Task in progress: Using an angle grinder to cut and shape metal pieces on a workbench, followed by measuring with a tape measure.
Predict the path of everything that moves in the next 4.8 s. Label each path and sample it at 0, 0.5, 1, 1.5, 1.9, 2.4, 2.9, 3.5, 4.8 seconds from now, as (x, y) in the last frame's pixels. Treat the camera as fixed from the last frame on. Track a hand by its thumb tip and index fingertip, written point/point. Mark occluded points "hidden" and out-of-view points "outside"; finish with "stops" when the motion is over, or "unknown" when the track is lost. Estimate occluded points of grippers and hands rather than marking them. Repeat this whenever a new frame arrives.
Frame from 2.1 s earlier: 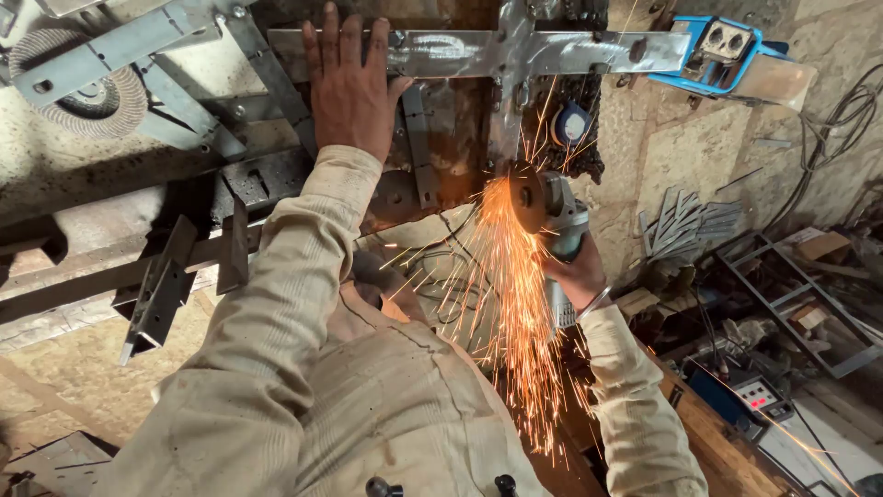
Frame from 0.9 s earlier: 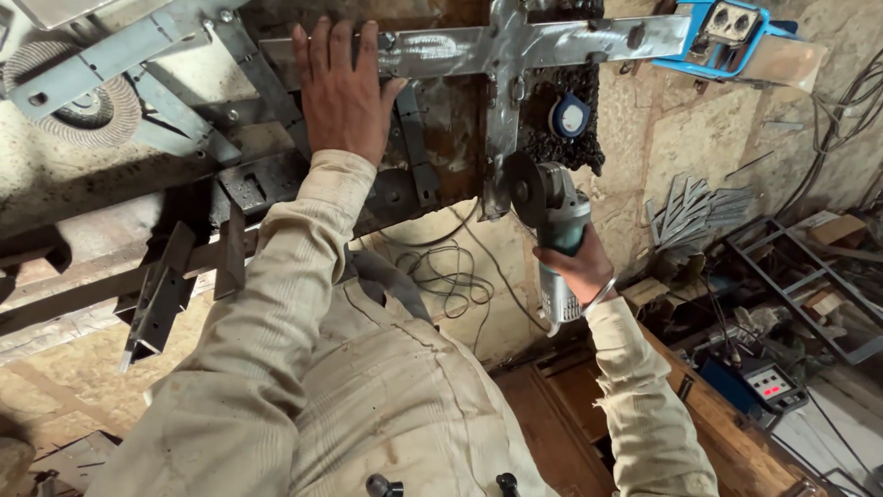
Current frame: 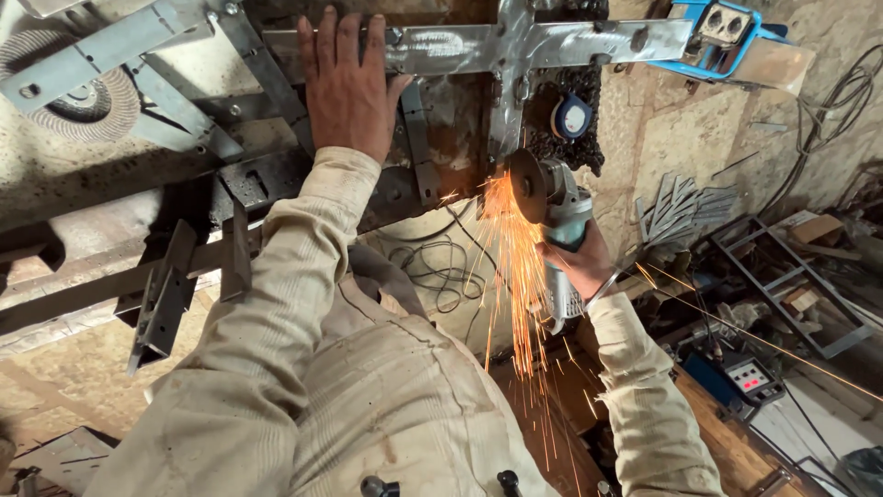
angle grinder: (563, 228) (563, 220) (569, 247) (582, 108) (579, 88) (585, 78) (584, 80) (587, 75) (590, 89)
right hand: (539, 245)/(558, 218) (540, 241)/(558, 214) (553, 266)/(562, 242) (558, 139)/(579, 107) (552, 116)/(573, 85) (556, 107)/(577, 76) (557, 108)/(578, 81) (556, 105)/(574, 77) (561, 117)/(580, 89)

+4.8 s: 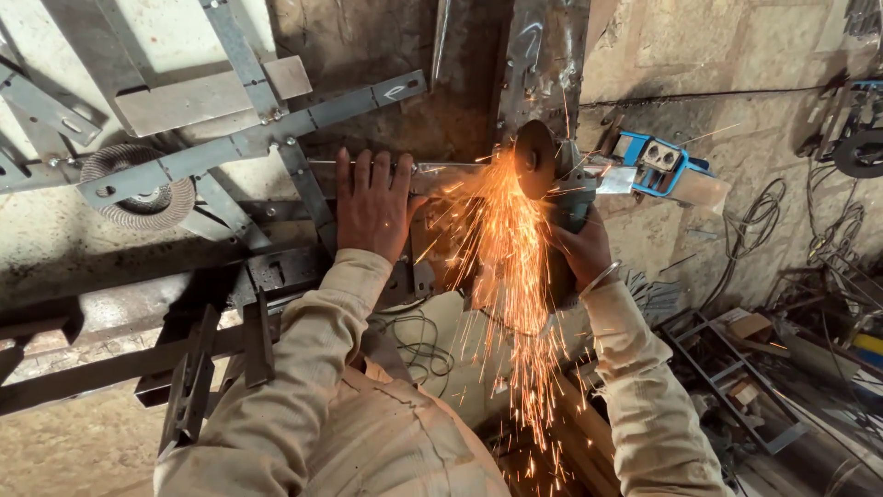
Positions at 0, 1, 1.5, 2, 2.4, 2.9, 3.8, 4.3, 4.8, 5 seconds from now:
right hand: (542, 227)/(557, 205) (553, 239)/(567, 216) (542, 225)/(558, 200) (544, 219)/(556, 193) (550, 222)/(564, 195) (546, 212)/(563, 182) (546, 234)/(558, 210) (549, 226)/(566, 201) (548, 222)/(563, 196) (545, 221)/(560, 196)

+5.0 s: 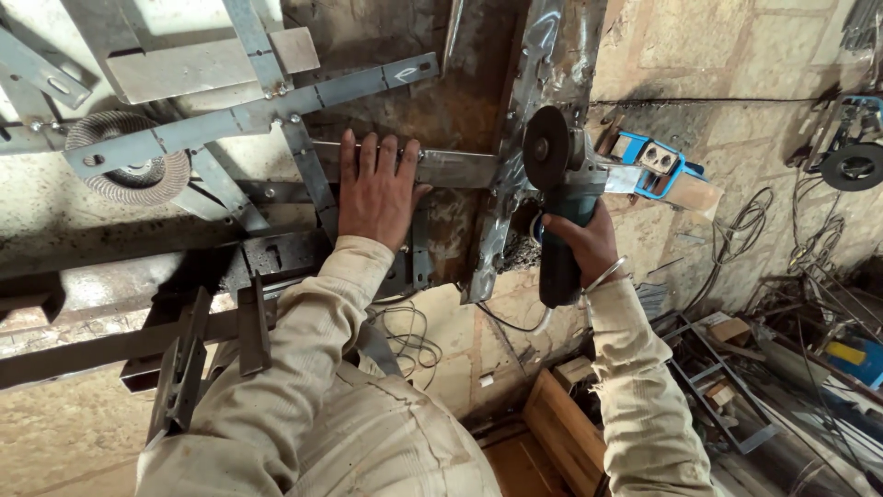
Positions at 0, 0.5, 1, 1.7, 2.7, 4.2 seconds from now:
angle grinder: (567, 202) (570, 191) (570, 197) (572, 191) (567, 201) (587, 135)
right hand: (546, 220)/(562, 195) (548, 210)/(567, 183) (546, 217)/(565, 192) (548, 210)/(562, 186) (546, 220)/(565, 195) (562, 153)/(572, 131)

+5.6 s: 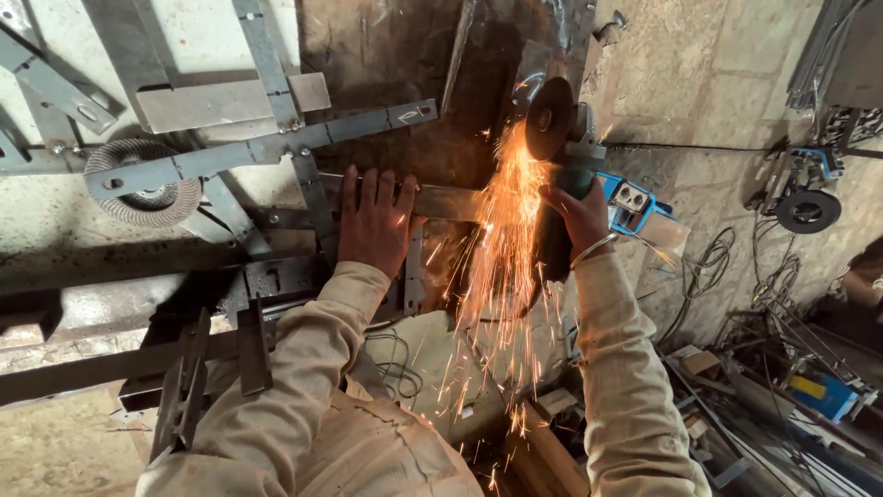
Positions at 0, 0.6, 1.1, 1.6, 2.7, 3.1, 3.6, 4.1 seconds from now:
angle grinder: (566, 175) (568, 189) (565, 185) (568, 181) (566, 168) (559, 186) (547, 171) (548, 165)
left hand: (424, 216)/(408, 176) (407, 208)/(406, 176) (408, 211)/(408, 176) (423, 217)/(409, 177) (420, 217)/(407, 175) (408, 211)/(404, 173) (414, 214)/(403, 173) (420, 212)/(404, 173)
right hand: (545, 189)/(559, 174) (554, 204)/(562, 188) (547, 202)/(562, 183) (549, 195)/(555, 178) (548, 184)/(555, 170) (542, 204)/(556, 183) (528, 191)/(543, 172) (532, 189)/(539, 170)

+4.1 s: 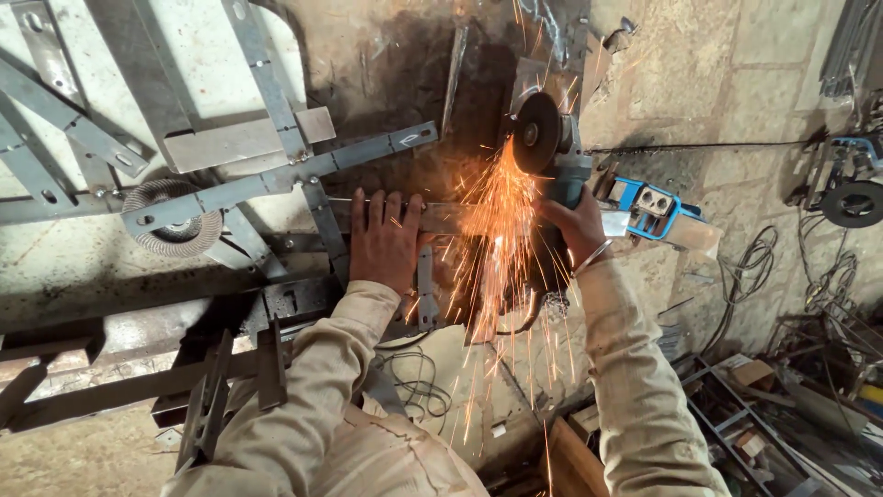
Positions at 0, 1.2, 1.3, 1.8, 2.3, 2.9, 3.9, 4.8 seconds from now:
angle grinder: (559, 179) (562, 183) (560, 190) (554, 258) (552, 249) (548, 255) (548, 252) (572, 347)
right hand: (544, 203)/(551, 184) (540, 198)/(549, 179) (540, 202)/(547, 183) (537, 265)/(548, 245) (530, 253)/(539, 233) (529, 257)/(535, 232) (531, 255)/(537, 236) (545, 314)/(547, 295)

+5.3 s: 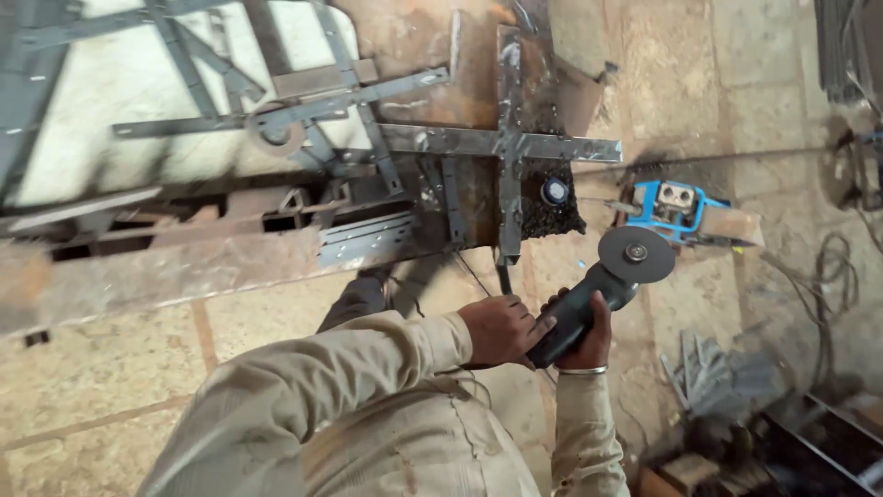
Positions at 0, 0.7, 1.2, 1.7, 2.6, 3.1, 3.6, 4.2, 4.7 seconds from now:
angle grinder: (597, 293) (187, 294) outside outside (45, 163) (45, 163) hidden hidden hidden
short flat metal strip: (453, 202) (453, 202) (453, 202) (453, 202) (485, 198) (568, 217) (583, 202) (583, 213) (570, 207)
left hand: (526, 373)/(545, 316) (293, 298)/(249, 264) (29, 181)/(2, 206) (84, 123)/(77, 159) (359, 282)/(333, 254) (500, 243)/(496, 217) (504, 235)/(493, 215) (492, 297)/(477, 275) (489, 298)/(479, 280)
right hand: (600, 295)/(565, 293) (408, 362)/(404, 309) (424, 343)/(440, 303) (483, 346)/(496, 321) (467, 227)/(492, 219) (536, 247)/(556, 249) (549, 236)/(566, 239) (553, 223)/(570, 229) (544, 218)/(564, 226)

